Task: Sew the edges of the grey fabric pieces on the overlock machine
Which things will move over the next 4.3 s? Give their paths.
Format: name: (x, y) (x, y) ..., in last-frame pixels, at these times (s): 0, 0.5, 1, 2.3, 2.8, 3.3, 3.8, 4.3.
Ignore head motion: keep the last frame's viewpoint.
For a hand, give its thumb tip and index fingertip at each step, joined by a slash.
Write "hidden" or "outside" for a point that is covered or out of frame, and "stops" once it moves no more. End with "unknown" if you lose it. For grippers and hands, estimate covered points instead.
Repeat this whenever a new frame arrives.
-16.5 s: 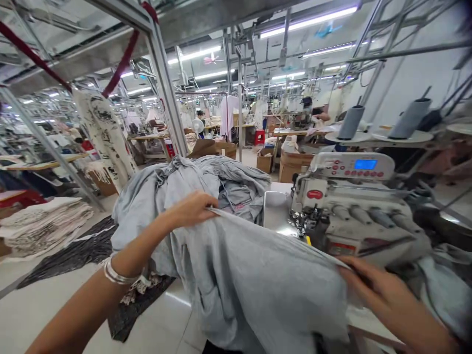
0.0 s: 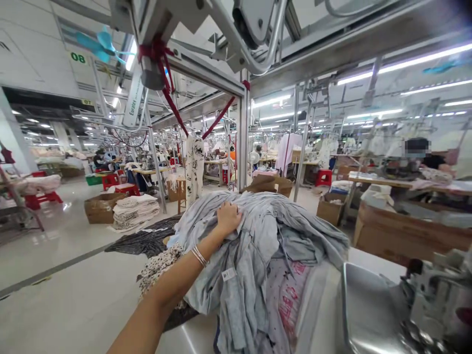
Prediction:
grey fabric garment piece: (240, 261) (234, 259) (232, 271) (226, 226) hidden hidden hidden hidden
left hand: (243, 212)/(237, 211) (239, 199)/(236, 208) (223, 231)/(227, 224) unknown

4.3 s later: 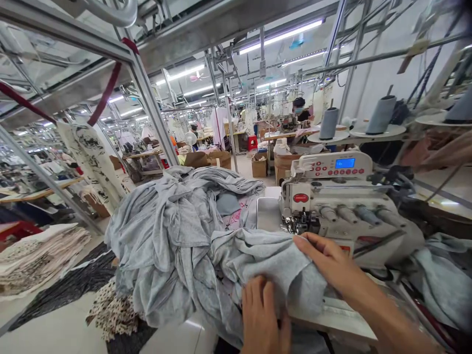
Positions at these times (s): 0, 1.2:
grey fabric garment piece: (254, 267) (252, 279)
left hand: (273, 301)/(273, 285) (288, 230)/(288, 236)
right hand: (293, 236)/(296, 252) (284, 279)/(291, 248)

